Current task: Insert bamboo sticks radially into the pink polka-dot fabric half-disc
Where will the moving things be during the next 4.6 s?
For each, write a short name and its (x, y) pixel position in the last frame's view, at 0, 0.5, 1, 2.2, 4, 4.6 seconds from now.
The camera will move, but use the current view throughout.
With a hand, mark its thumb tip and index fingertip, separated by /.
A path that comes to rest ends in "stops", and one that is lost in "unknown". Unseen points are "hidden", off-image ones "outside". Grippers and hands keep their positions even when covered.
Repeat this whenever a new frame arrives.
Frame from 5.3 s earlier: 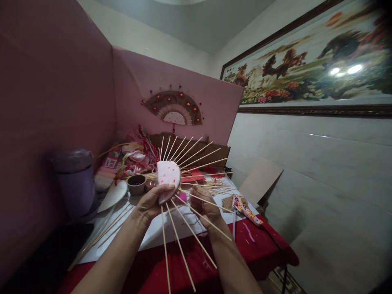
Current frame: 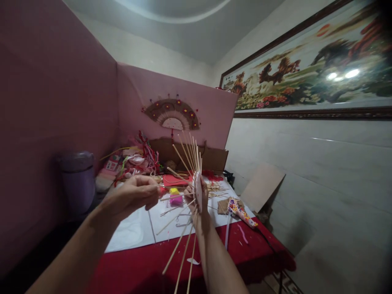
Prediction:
pink polka-dot half-disc with bamboo spokes: hidden hidden (186, 197) (185, 196) (179, 202) (178, 202)
thin pale ribbon: (181, 216) (178, 220) hidden (150, 223) (148, 217) (149, 217)
left hand: (158, 188)/(156, 198) (150, 177)/(154, 178) unknown

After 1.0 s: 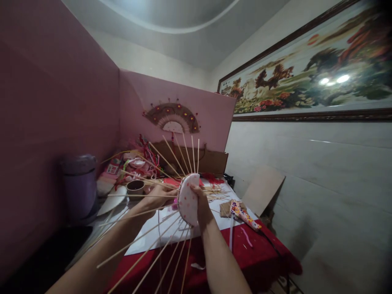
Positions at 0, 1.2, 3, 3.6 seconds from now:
pink polka-dot half-disc with bamboo spokes: (189, 199) (187, 198) (181, 205) (181, 204)
right hand: (191, 186)/(184, 188) (190, 185)/(182, 186) (183, 189)/(176, 191) (183, 189)/(174, 191)

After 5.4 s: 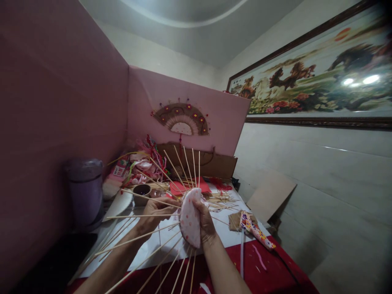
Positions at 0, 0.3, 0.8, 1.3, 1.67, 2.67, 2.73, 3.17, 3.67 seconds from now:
pink polka-dot half-disc with bamboo spokes: (190, 217) (190, 218) (193, 217) (196, 214) (196, 212) (202, 210) stops
thin pale ribbon: (160, 237) (160, 237) (154, 235) (136, 235) (121, 242) (119, 260) (119, 260) (124, 266) (169, 252)
left hand: (179, 206)/(181, 206) (180, 208)/(181, 207) (176, 207)/(177, 209) (142, 188)/(140, 192) (149, 196)/(148, 192) (158, 228)/(159, 226) (159, 229)/(160, 227) (169, 232)/(166, 236) (183, 225)/(184, 223)
right hand: (192, 200)/(184, 201) (192, 202)/(184, 201) (195, 201)/(186, 199) (197, 198)/(191, 197) (198, 197)/(193, 196) (207, 194)/(196, 189) stops

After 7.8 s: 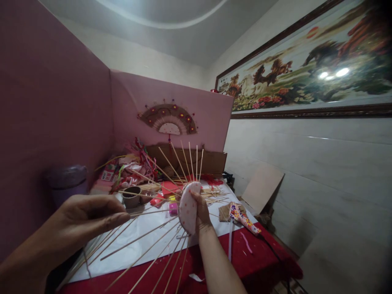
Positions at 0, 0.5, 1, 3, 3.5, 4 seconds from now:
thin pale ribbon: (86, 261) (92, 247) (98, 235) hidden (84, 259) (89, 252)

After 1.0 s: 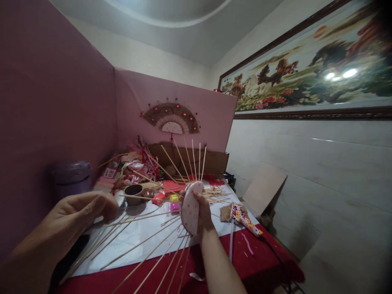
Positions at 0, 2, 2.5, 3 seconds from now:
thin pale ribbon: (101, 231) hidden (87, 254) (92, 247)

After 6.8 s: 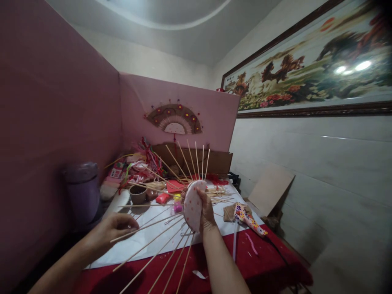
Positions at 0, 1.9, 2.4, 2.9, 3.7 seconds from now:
thin pale ribbon: (140, 216) hidden hidden (174, 230) (161, 239)

